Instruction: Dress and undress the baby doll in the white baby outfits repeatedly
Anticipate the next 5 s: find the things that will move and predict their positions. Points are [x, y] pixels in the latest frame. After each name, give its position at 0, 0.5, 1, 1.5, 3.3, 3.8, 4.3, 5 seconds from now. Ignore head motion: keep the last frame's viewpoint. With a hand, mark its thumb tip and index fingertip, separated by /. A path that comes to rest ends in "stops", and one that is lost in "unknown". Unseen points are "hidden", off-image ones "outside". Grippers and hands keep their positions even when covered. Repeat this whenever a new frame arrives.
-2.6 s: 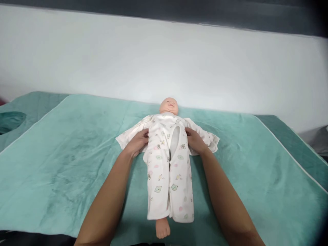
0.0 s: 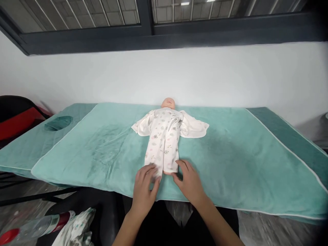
white printed baby pants: [163, 142] [165, 146] [163, 149] [161, 149] [158, 146] stops
left hand: [158, 178]/[158, 169] [167, 184]/[174, 183] [155, 135]/[154, 133] [152, 129]/[150, 134] [157, 135]/[157, 135] unknown
right hand: [174, 173]/[174, 165] [179, 190]/[177, 194] [170, 121]/[169, 119] [156, 114]/[158, 114] [177, 134]/[175, 130] [176, 143]/[172, 145] [179, 141]/[177, 145] [189, 154]/[180, 154]

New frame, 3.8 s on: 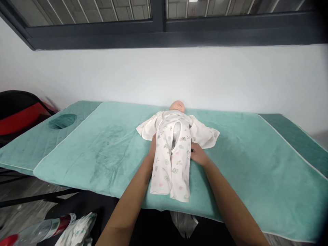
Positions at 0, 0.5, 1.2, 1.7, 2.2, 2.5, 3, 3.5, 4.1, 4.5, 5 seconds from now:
white printed baby shirt: [177, 125] [177, 126] [177, 130] [177, 131] [177, 130] [175, 135] [173, 134] stops
right hand: [185, 151]/[180, 152] [187, 147]/[185, 152] [199, 163]/[189, 162] [213, 137]/[216, 140] [213, 128]/[214, 133] [171, 132]/[171, 135] [162, 127]/[165, 124] [159, 122]/[156, 121] [161, 118]/[157, 119] [168, 114]/[162, 113] [168, 115]/[164, 115]

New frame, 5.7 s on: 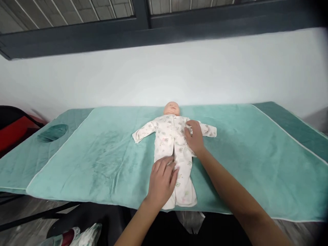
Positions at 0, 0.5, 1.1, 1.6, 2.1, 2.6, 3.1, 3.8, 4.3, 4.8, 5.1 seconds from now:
white printed baby pants: [180, 175] [176, 176] [175, 182] [183, 181] [180, 182] stops
left hand: [175, 172]/[177, 165] [179, 204]/[186, 193] [183, 223]/[188, 217] [169, 177]/[164, 166] [137, 136]/[136, 138] [127, 130]/[127, 132] [125, 136]/[123, 132] [169, 115]/[169, 118] [170, 113]/[171, 115] [170, 116]/[172, 118] [170, 117]/[171, 115]
right hand: [187, 131]/[185, 128] [191, 156]/[187, 155] [199, 151]/[198, 149] [195, 130]/[193, 129] [209, 128]/[212, 126] [212, 122]/[212, 123] [211, 120]/[210, 121] [172, 121]/[177, 123] [174, 114]/[174, 118] stops

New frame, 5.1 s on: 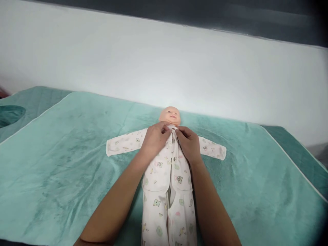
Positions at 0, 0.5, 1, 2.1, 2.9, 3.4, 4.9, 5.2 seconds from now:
left hand: [171, 131]/[173, 127] [173, 129]/[170, 124] [173, 125]/[170, 126] [172, 128]/[171, 123] [173, 130]/[172, 122] [169, 130]/[172, 124] [174, 141]/[175, 142] [175, 141]/[175, 141]
right hand: [178, 130]/[174, 130] [176, 132]/[173, 129] [175, 134]/[171, 129] [177, 132]/[174, 130] [174, 134]/[174, 131] [174, 133]/[175, 133] [177, 139]/[179, 146] [179, 137]/[179, 144]

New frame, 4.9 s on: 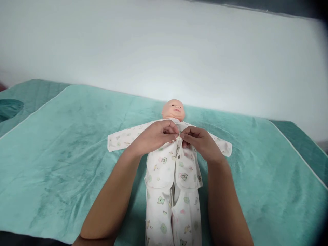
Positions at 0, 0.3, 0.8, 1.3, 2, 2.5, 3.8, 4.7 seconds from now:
left hand: [178, 136]/[179, 137] [180, 136]/[179, 137] [181, 134]/[179, 136] [177, 133]/[181, 130] [164, 134]/[176, 133] [163, 133]/[173, 127] [175, 161]/[171, 162] [177, 158]/[174, 160]
right hand: [181, 134]/[183, 142] [183, 132]/[184, 140] [177, 141]/[181, 136] [180, 138]/[181, 136] [182, 131]/[177, 130] [179, 132]/[173, 130] [180, 163]/[187, 171] [178, 161]/[182, 166]

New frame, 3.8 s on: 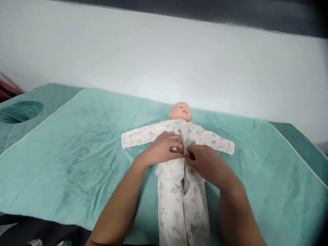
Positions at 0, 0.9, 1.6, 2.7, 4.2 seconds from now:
left hand: [184, 154]/[181, 155] [187, 151]/[184, 154] [188, 151]/[186, 153] [187, 152]/[187, 154] [183, 151]/[186, 150]
right hand: [189, 156]/[195, 162] [187, 154]/[191, 158] [190, 153]/[190, 156] [190, 156]/[192, 159] [186, 158]/[191, 155]

